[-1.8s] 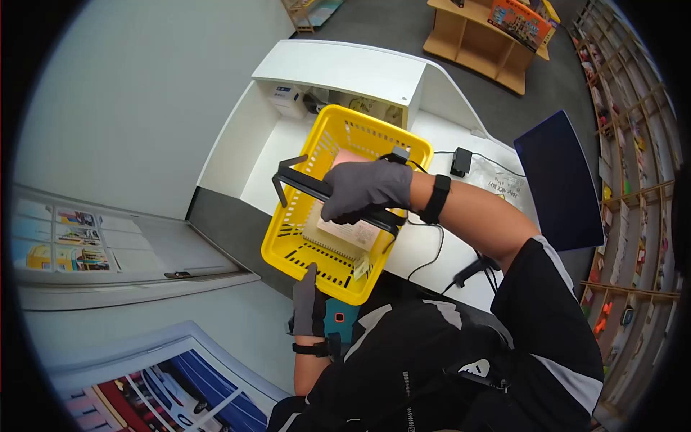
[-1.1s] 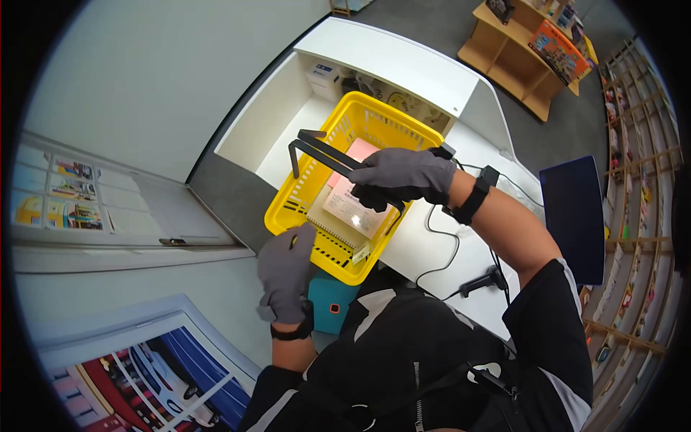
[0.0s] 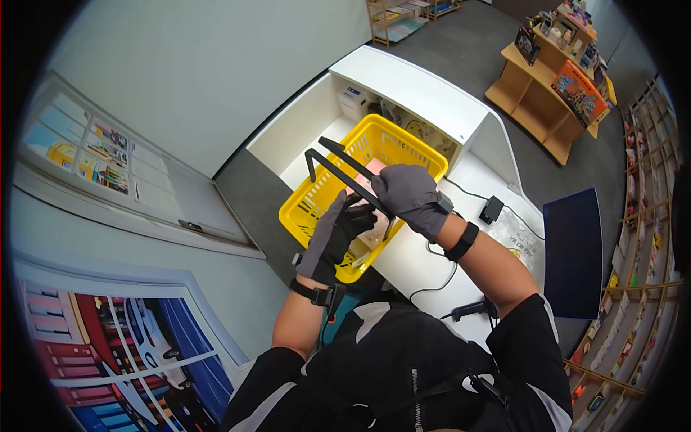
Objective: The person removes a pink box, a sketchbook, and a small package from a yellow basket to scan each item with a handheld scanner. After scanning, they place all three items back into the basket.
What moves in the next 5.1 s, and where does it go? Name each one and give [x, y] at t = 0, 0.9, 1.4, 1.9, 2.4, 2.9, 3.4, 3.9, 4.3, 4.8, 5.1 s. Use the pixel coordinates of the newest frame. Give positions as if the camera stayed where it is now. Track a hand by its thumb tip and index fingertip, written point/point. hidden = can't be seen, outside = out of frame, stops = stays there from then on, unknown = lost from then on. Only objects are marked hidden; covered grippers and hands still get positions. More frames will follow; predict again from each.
pale pink art kit box: [373, 221] [373, 221] [373, 221] [373, 221] [373, 221] [373, 221] [357, 213] [347, 214] [341, 217] [339, 208] [354, 219]
left hand: [339, 190]/[364, 192] [322, 242]/[324, 254] [290, 237]/[272, 236] [285, 209]/[286, 206] [275, 202]/[276, 203] [306, 193]/[298, 167] [372, 203]/[383, 188] [363, 205]/[368, 195] [365, 198]/[370, 189] [350, 201]/[357, 187] [347, 195]/[354, 182]
right hand: [374, 180]/[387, 185] [433, 161]/[440, 162] [440, 196]/[450, 176] [475, 331]/[496, 325] [464, 325]/[488, 329] [468, 325]/[490, 328] [451, 323]/[471, 324] [323, 265]/[326, 248] [333, 261]/[337, 255] [331, 265]/[338, 257] [324, 266]/[340, 248]

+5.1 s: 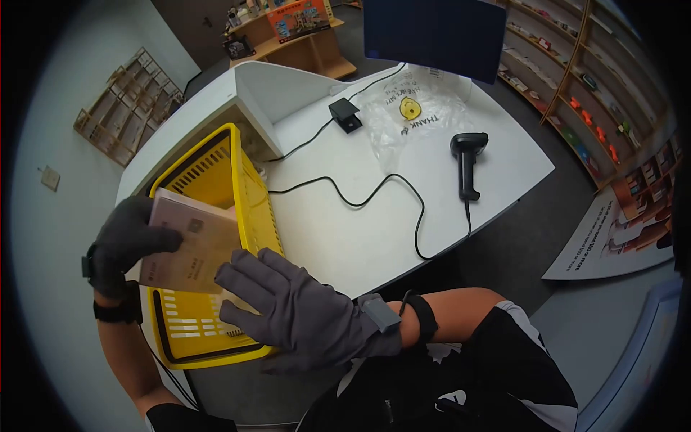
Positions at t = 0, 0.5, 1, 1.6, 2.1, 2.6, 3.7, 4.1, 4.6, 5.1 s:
pale pink art kit box: [192, 244] [293, 140] [375, 190] [363, 193] [397, 200] [384, 191] [384, 180] stops
black handheld barcode scanner: [468, 160] [468, 160] [468, 160] [468, 160] [468, 160] [468, 160] [465, 156] [465, 229] [453, 235] [444, 239]
left hand: [173, 240]/[175, 225] [231, 105]/[241, 109] [326, 212]/[300, 190] [320, 198]/[295, 186] [367, 184]/[345, 169] [369, 163]/[353, 163] [367, 163]/[347, 156] [370, 162]/[355, 153] [371, 160]/[353, 152] unknown
right hand: [261, 354]/[230, 304] [389, 224]/[371, 167] [425, 198]/[399, 192] unknown

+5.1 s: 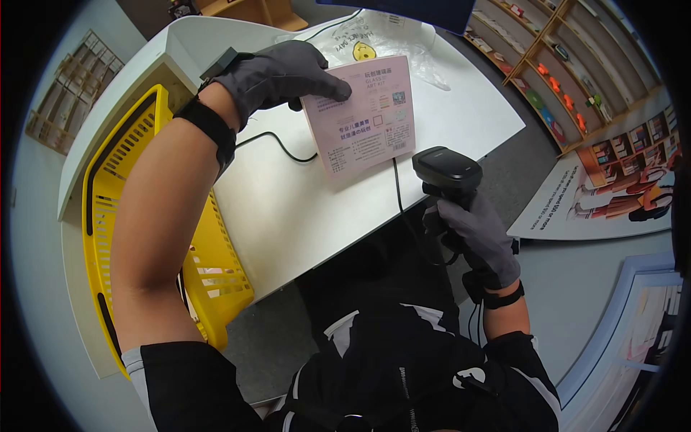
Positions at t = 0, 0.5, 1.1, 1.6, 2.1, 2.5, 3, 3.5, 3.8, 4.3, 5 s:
pale pink art kit box: [360, 119] [360, 120] [362, 119] [353, 92] [359, 94] [371, 69] [371, 103] [365, 108] [364, 90] [363, 99] [365, 100]
black handheld barcode scanner: [449, 184] [452, 184] [457, 133] [447, 103] [447, 101] [458, 106] stops
right hand: [441, 204]/[433, 190] [441, 202]/[433, 193] [454, 152]/[468, 142] [444, 115]/[462, 117] [439, 122]/[462, 113] [431, 126]/[457, 84] [403, 131]/[413, 86] [397, 134]/[401, 90] [393, 114]/[392, 76] [390, 121]/[385, 89] [383, 129]/[385, 91]

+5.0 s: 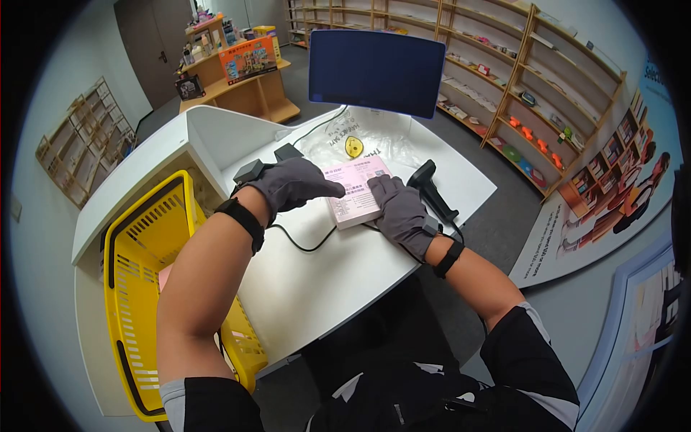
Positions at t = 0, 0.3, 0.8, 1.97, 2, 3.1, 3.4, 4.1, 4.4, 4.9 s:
left hand: [341, 193]/[317, 197] [339, 195]/[316, 196] [344, 190]/[309, 199] [346, 196]/[310, 196] [346, 196]/[310, 196] [340, 198]/[311, 197] [339, 196]/[311, 196] [339, 194]/[322, 196] [339, 192]/[323, 188] [343, 159]/[329, 160]
right hand: [374, 214]/[373, 181] [374, 214]/[373, 182] [379, 212]/[373, 180] [381, 208]/[374, 181] [381, 208]/[374, 181] [377, 212]/[375, 181] [377, 227]/[380, 197] [370, 261]/[375, 234] [363, 269]/[370, 233] [363, 268]/[371, 232]

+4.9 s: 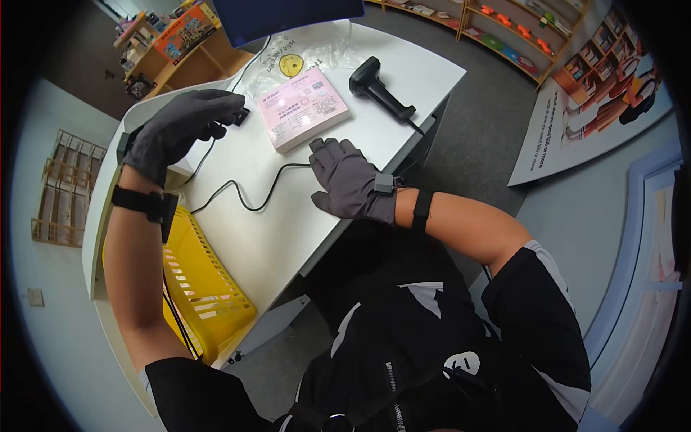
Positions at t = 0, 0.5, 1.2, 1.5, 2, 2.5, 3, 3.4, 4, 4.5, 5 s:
thin pink booklet with white label: hidden hidden [176, 274] [174, 257] [155, 252] [84, 188] [336, 85] [341, 109] [310, 151] [283, 136] [278, 136]
left hand: [238, 98]/[237, 103] [140, 127]/[151, 122] [186, 290]/[172, 264] [196, 283]/[185, 257] [152, 253]/[144, 256] [84, 222]/[80, 234] [289, 105]/[281, 100] [314, 148]/[306, 108] [295, 126]/[287, 122] [282, 112]/[273, 109] [275, 115]/[267, 110]

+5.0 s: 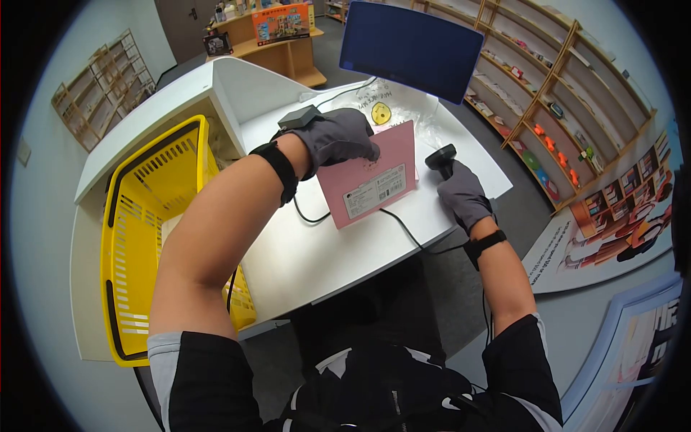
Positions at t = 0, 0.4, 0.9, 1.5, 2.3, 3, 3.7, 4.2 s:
black handheld barcode scanner: [443, 163] [438, 194] [437, 206] [438, 205] [454, 180] [443, 170] [447, 172] [452, 174]
thin pink booklet with white label: [368, 175] [366, 176] [366, 176] [365, 176] [379, 176] [375, 150] [380, 177] [378, 161]
left hand: [376, 156]/[362, 145] [373, 155]/[360, 145] [373, 155]/[360, 146] [373, 154]/[359, 145] [381, 147]/[369, 142] [372, 127]/[359, 125] [381, 136]/[368, 131] [356, 129]/[331, 123]
right hand: [448, 180]/[454, 170] [433, 219]/[430, 211] [434, 236]/[429, 222] [435, 233]/[428, 219] [455, 199]/[460, 191] [442, 187]/[460, 176] [426, 190]/[430, 149] [416, 179]/[415, 153]

